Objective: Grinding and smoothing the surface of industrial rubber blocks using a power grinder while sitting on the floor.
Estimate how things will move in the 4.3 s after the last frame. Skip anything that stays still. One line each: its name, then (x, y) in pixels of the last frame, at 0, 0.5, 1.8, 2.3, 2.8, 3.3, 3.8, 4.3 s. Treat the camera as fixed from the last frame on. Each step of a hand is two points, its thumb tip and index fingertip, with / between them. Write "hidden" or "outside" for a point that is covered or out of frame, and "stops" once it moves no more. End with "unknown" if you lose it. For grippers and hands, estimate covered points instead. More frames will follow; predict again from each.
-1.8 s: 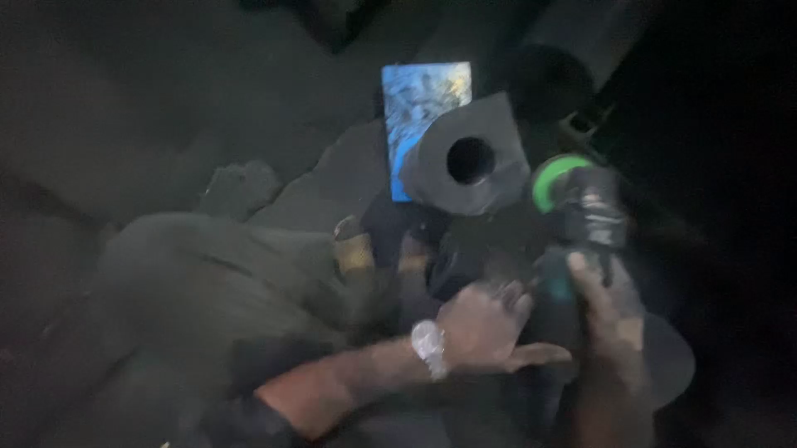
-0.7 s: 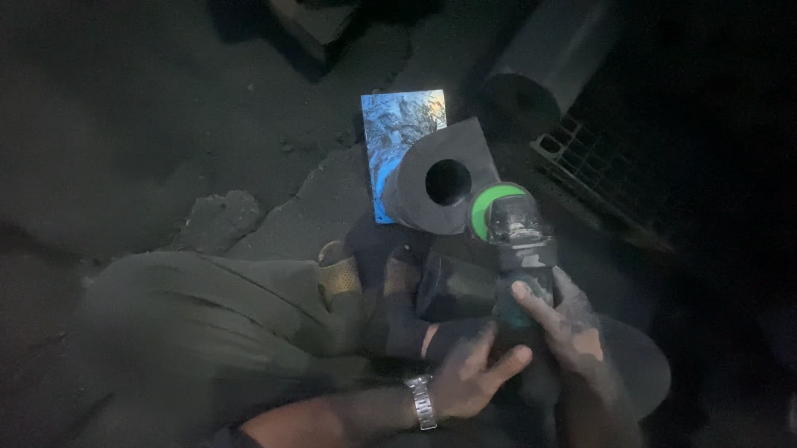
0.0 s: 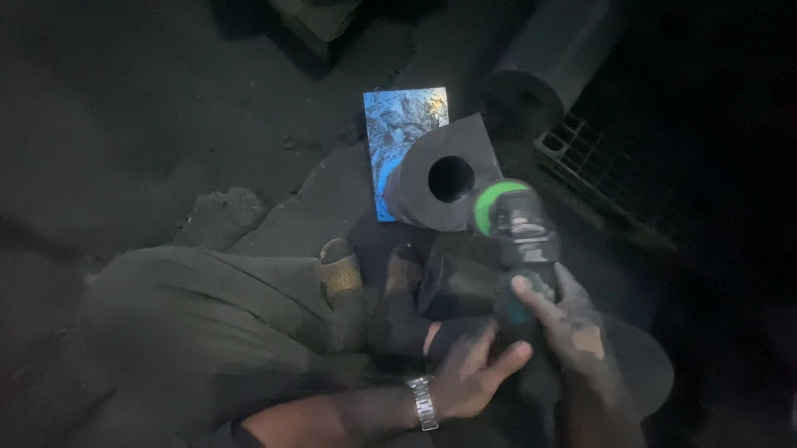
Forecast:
angle grinder with green disc: (526, 276) (512, 280) (474, 270) (482, 276) (518, 283) (514, 285) (500, 280) (509, 253)
left hand: (524, 350)/(523, 336) (517, 348)/(512, 334) (489, 348)/(476, 341) (494, 352)/(494, 329) (521, 361)/(526, 351) (513, 359)/(514, 341) (498, 357)/(502, 338) (496, 346)/(499, 317)
right hand: (516, 279)/(526, 271) (503, 285)/(514, 272) (463, 278)/(471, 263) (486, 314)/(485, 282) (508, 293)/(553, 281) (504, 290)/(523, 288) (491, 287)/(495, 278) (505, 254)/(503, 248)

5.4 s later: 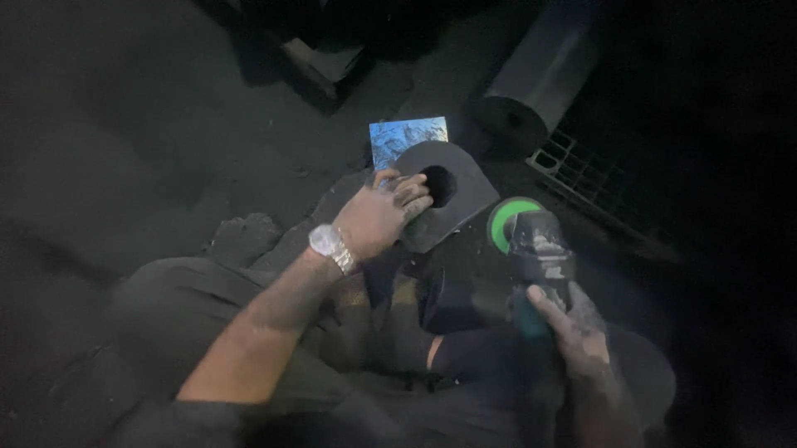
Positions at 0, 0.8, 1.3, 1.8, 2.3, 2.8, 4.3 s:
angle grinder with green disc: (542, 292) (515, 289) (517, 273) (530, 256) (558, 311) (573, 323) (484, 299)
left hand: (404, 221)/(429, 208) (516, 361)/(521, 352) (518, 348)/(507, 358) (527, 325)/(506, 322) (530, 383)/(514, 377) (431, 255)/(450, 209) (491, 356)/(480, 347)
right hand: (534, 287)/(537, 286) (488, 297)/(511, 281) (485, 283)/(508, 270) (503, 256)/(527, 252) (559, 309)/(555, 316) (592, 356)/(561, 309) (491, 348)/(498, 320)

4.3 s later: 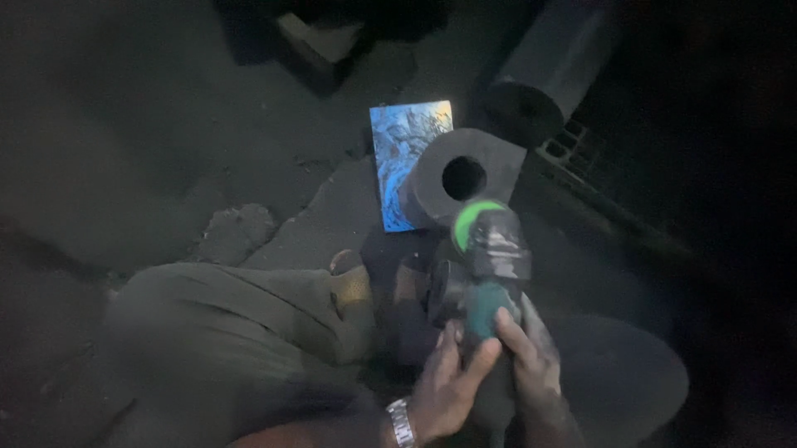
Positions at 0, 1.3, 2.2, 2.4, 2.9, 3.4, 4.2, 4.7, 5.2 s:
angle grinder with green disc: (491, 292) (480, 295) (477, 295) (500, 299) (504, 305) (562, 325) (528, 312) (555, 338) (576, 359)
dark rubber block with round hole: (461, 178) (461, 178) (461, 178) (461, 178) (461, 178) (451, 180) (437, 162) (443, 185) (443, 185)
shiny blue rectangular board: (403, 157) (403, 157) (403, 157) (403, 157) (403, 157) (403, 157) (403, 157) (413, 144) (416, 170)
left hand: (499, 352)/(487, 342) (482, 347)/(481, 333) (480, 349)/(478, 329) (492, 352)/(481, 338) (487, 357)/(479, 331) (439, 171)/(416, 127) (437, 143)/(421, 109) (405, 135)/(392, 118) (398, 153)/(392, 130)
right hand: (497, 341)/(504, 313) (491, 312)/(481, 297) (488, 312)/(487, 299) (511, 318)/(502, 305) (512, 325)/(502, 309) (577, 339)/(549, 314) (544, 331)/(508, 310) unknown

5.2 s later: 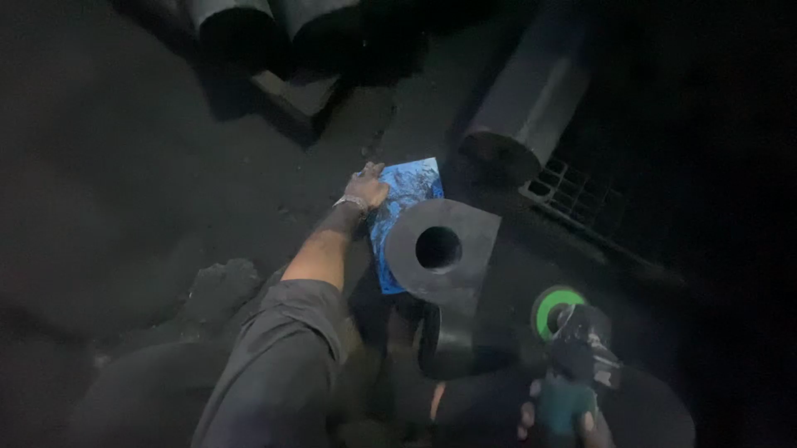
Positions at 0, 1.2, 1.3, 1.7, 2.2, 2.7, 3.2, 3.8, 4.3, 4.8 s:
angle grinder with green disc: (570, 386) (492, 330) (478, 329) (479, 339) (463, 342) (459, 341) (456, 338) (491, 354) (456, 340) (456, 339)
dark rubber block with round hole: (441, 251) (441, 251) (441, 251) (441, 251) (441, 251) (441, 251) (441, 251) (419, 234) stops
shiny blue rectangular board: (403, 202) (368, 243) stops
left hand: (386, 184)/(380, 162) (482, 406)/(496, 396) (473, 404)/(489, 384) (474, 431)/(490, 396) (462, 423)/(478, 395) (463, 424)/(474, 399) (447, 414)/(464, 403) (406, 203)/(397, 185) (408, 198)/(403, 187) (409, 198)/(405, 187)
right hand: (582, 402)/(536, 377) (494, 334)/(485, 328) (484, 337)/(477, 328) (483, 351)/(479, 338) (465, 353)/(464, 334) (462, 353)/(460, 338) (459, 346)/(468, 341) (502, 360)/(486, 354) (460, 346)/(464, 330) (463, 346)/(481, 338)

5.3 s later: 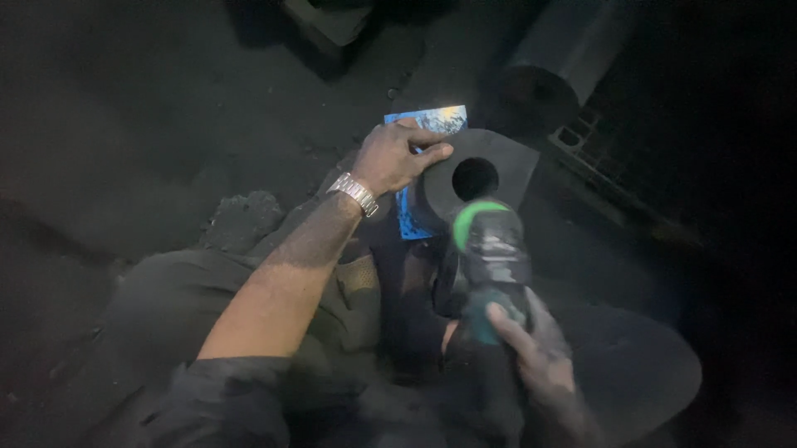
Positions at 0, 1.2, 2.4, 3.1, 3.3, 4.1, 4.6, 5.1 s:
angle grinder with green disc: (496, 296) (532, 306) (547, 291) (499, 294) (525, 310) (510, 319) (499, 306) (486, 295)
left hand: (449, 151)/(444, 141) (444, 152)/(441, 143) (442, 167)/(447, 127) (445, 164)/(447, 123) (445, 164)/(447, 124) (452, 168)/(453, 127) stops
right hand: (499, 300)/(500, 295) (530, 310)/(528, 304) (545, 298)/(532, 291) (500, 307)/(524, 292) (520, 314)/(524, 303) (511, 322)/(504, 317) (502, 315)/(503, 304) (492, 304)/(492, 296)

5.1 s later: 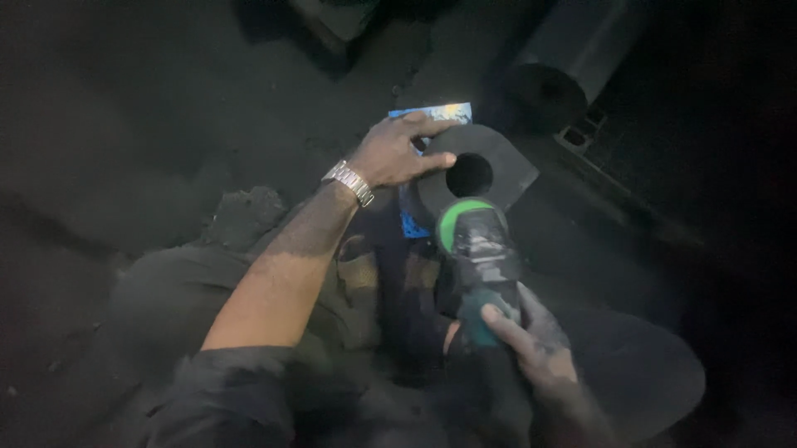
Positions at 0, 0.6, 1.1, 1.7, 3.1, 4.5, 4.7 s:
angle grinder with green disc: (487, 296) (527, 283) (511, 284) (518, 286) (501, 303) (487, 296) (515, 315)
left hand: (454, 163)/(455, 124) (447, 156)/(446, 122) (444, 158)/(447, 129) (446, 158)/(448, 130) (441, 153)/(444, 128) stops
right hand: (493, 306)/(492, 297) (527, 291)/(527, 285) (515, 295)/(518, 278) (523, 293)/(517, 284) (514, 308)/(500, 302) (497, 304)/(502, 298) (515, 318)/(517, 318)

